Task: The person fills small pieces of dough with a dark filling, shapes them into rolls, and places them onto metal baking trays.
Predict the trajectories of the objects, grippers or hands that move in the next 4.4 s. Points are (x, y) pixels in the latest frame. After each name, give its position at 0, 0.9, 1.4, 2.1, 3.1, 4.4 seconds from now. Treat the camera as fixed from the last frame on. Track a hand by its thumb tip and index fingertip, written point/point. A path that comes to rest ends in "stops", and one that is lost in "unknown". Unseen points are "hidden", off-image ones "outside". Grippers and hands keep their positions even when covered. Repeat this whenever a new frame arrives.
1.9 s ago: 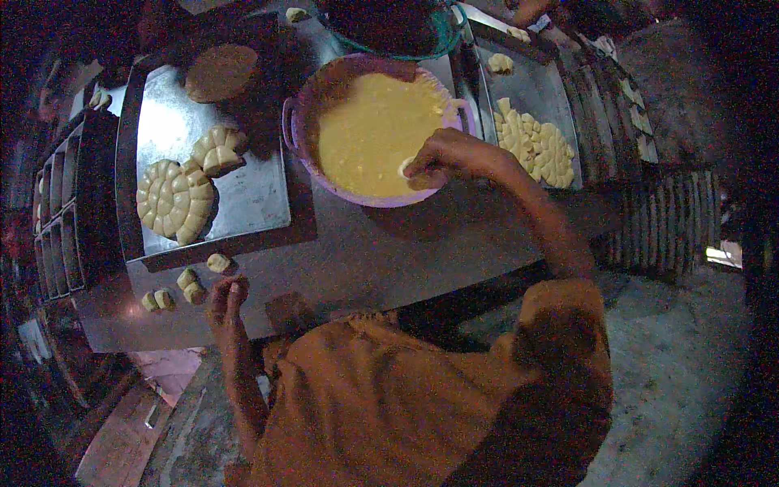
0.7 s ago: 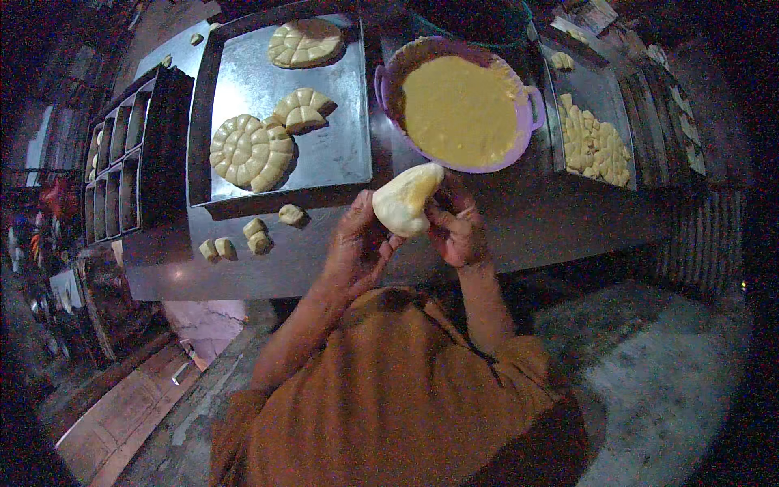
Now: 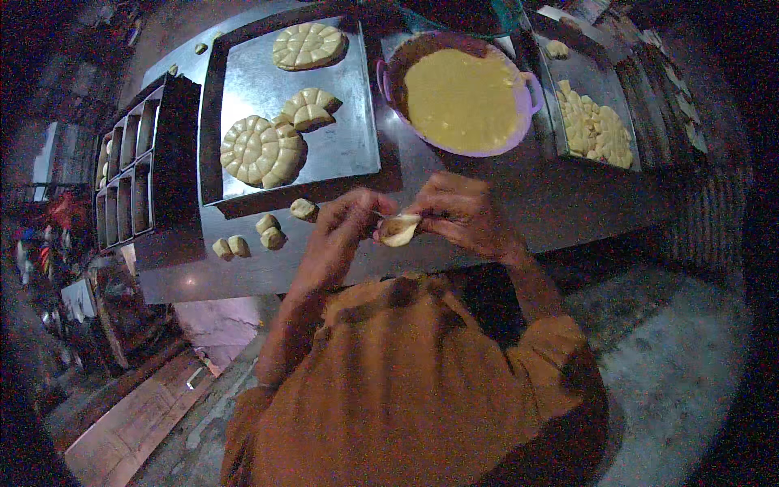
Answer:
small pale dough piece: (399, 228) (389, 198) (393, 198) (396, 211) (395, 231) hidden
left hand: (381, 201)/(387, 203) (387, 197)/(392, 177) (380, 188)/(391, 182) (394, 211)/(403, 207) (396, 236)/(387, 203) (265, 234)/(267, 227)
right hand: (421, 218)/(408, 203) (402, 200)/(402, 191) (404, 220)/(391, 208) (403, 206)/(406, 199) (402, 220)/(396, 203) (346, 221)/(337, 208)

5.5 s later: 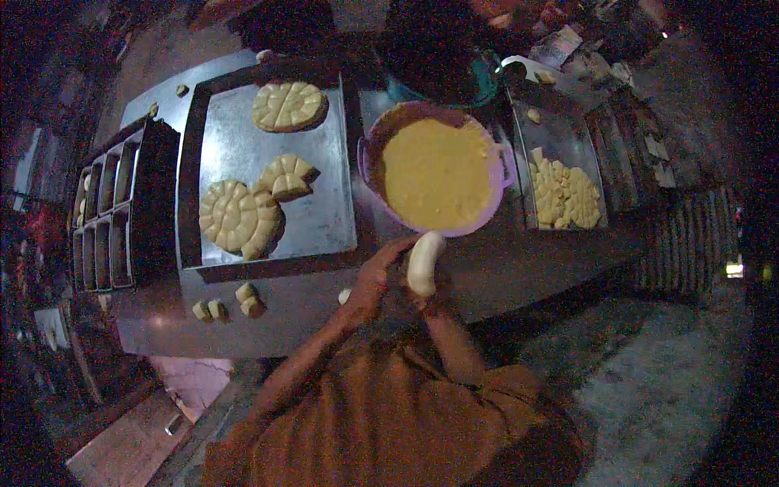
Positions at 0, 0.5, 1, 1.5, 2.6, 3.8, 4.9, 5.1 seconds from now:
small pale dough piece: (424, 263) (425, 84) (433, 99) (399, 147) (282, 325) (276, 292) (320, 304) (329, 315)
left hand: (410, 275)/(411, 248) (251, 300)/(254, 296) (267, 294)/(270, 292) (343, 237)/(363, 229) (272, 317)/(280, 307) (277, 290)/(286, 279) (320, 299)/(316, 276) (331, 321)/(327, 278)
right hand: (417, 247)/(407, 219) (436, 85)/(421, 80) (434, 97)/(419, 98) (409, 162)/(385, 123) (305, 315)/(290, 302) (297, 300)/(292, 285) (344, 300)/(347, 292) (347, 314)/(348, 299)

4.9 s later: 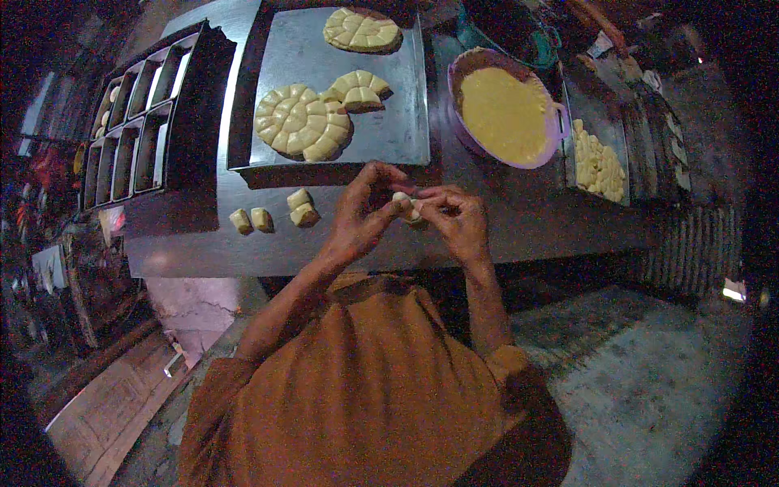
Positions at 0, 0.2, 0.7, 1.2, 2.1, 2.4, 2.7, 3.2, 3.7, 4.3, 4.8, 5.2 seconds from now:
small pale dough piece: (404, 203) (408, 219) (410, 225) stops
small pale dough piece: (304, 215) (304, 215) (304, 215) (294, 204) (421, 211) (471, 221) (504, 227) (523, 151) (530, 160) (455, 173) (372, 183) (366, 201)
left hand: (404, 198)/(403, 176) (410, 225)/(408, 182) (258, 202)/(255, 194) (293, 199)/(294, 187) (420, 217)/(414, 191) (474, 242)/(468, 227) (514, 239)/(510, 224) (379, 202)/(379, 201) (405, 199)/(407, 197) (424, 176)/(433, 179) (377, 192)/(365, 173) (363, 190)/(371, 187)
right hand: (420, 207)/(421, 201) (417, 224)/(418, 210) (416, 237)/(415, 230) (317, 228)/(304, 215) (386, 234)/(378, 224) (438, 249)/(432, 236) (503, 229)/(500, 215) (531, 160)/(521, 152) (533, 160)/(519, 153) (472, 180)/(470, 149) (403, 217)/(390, 191) (403, 207)/(390, 187)

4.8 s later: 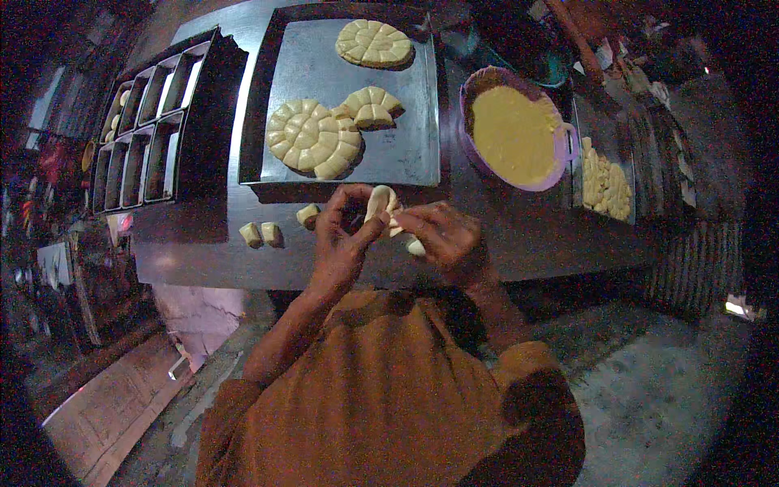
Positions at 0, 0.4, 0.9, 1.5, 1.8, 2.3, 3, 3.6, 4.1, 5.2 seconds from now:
small pale dough piece: (383, 208) (380, 226) (373, 207) (376, 213) (387, 228) (406, 232) (437, 239) stops
small pale dough piece: (308, 215) (308, 215) (308, 215) (308, 215) (308, 215) (308, 215) (308, 215) (307, 210) (366, 220) (508, 52)
left hand: (387, 216)/(376, 196) (374, 213)/(382, 210) (365, 209)/(372, 199) (370, 202)/(377, 196) (381, 220)/(386, 214) (406, 238)/(401, 234) (427, 229)/(416, 183) (309, 214)/(303, 204) (355, 216)/(351, 204) (297, 226)/(296, 223)
right hand: (411, 238)/(400, 215) (413, 230)/(400, 213) (380, 228)/(384, 206) (389, 232)/(379, 221) (399, 229)/(390, 211) (411, 232)/(407, 226) (444, 245)/(443, 226) (430, 234)/(430, 219) (369, 225)/(370, 211) (519, 67)/(506, 56)

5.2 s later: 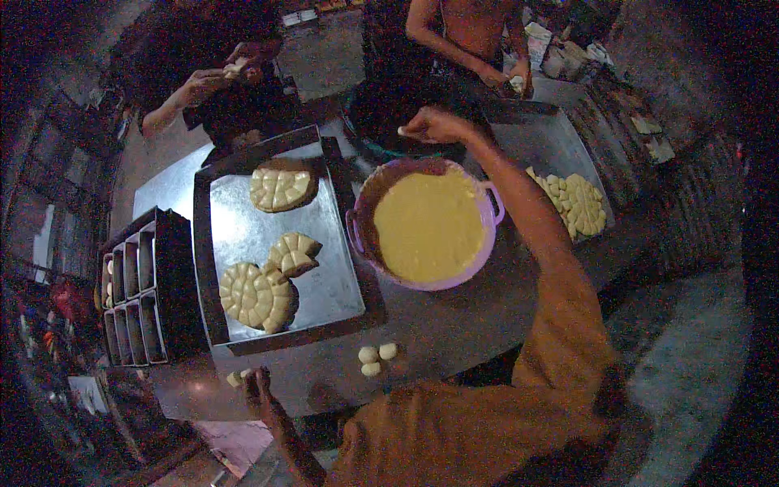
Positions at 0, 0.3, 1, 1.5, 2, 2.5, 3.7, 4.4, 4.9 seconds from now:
small pale dough piece: (403, 130) (415, 149) (398, 145) (339, 324) (297, 357) (304, 388) (295, 366) (316, 376) (358, 369)
left hand: (262, 373)/(263, 369) (268, 380)/(268, 378) (287, 361)/(291, 355) (329, 340)/(343, 335) (279, 349)/(288, 344) (306, 383)/(290, 347) (289, 355)/(299, 344) (319, 376)/(324, 366) (363, 370)/(357, 343)
right hand: (422, 139)/(406, 134) (419, 150)/(404, 156) (404, 152)/(385, 146) (353, 335)/(341, 280) (334, 362)/(318, 344) (325, 376)/(314, 366) (309, 369)/(301, 361) (327, 364)/(326, 354) (377, 357)/(380, 344)

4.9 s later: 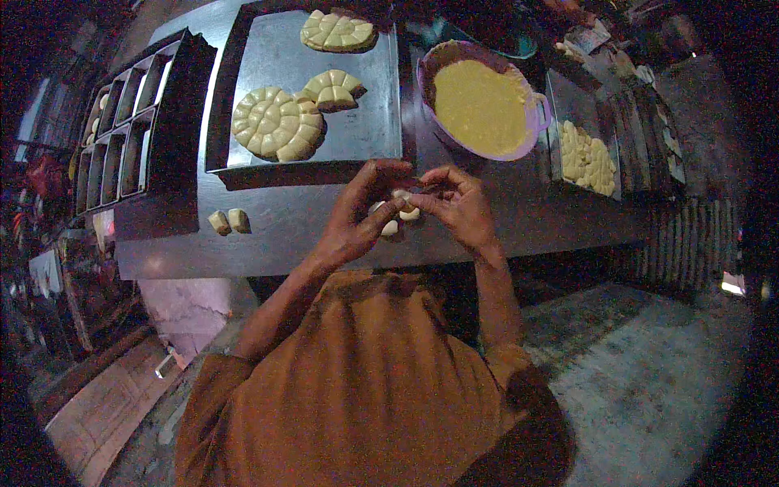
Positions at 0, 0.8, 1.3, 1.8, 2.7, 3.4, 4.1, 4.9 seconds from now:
small pale dough piece: (400, 198) (413, 229) (405, 222) (405, 222) (405, 222) (405, 222) hidden hidden
small pale dough piece: (219, 222) (220, 223) (224, 216) (294, 220) (506, 205) (495, 146) (436, 154) (333, 166)
left hand: (406, 201)/(405, 170) (213, 228)/(206, 222) (224, 224)/(219, 213) (248, 208)/(238, 195) (472, 218)/(468, 193) (311, 210)/(314, 207) (415, 170)/(425, 171) (337, 173)/(326, 159)
right hand: (414, 199)/(417, 188) (414, 240)/(418, 229) (246, 227)/(225, 223) (295, 225)/(292, 211) (498, 208)/(496, 191) (503, 148)/(507, 147) (448, 169)/(436, 123) (362, 193)/(343, 171)

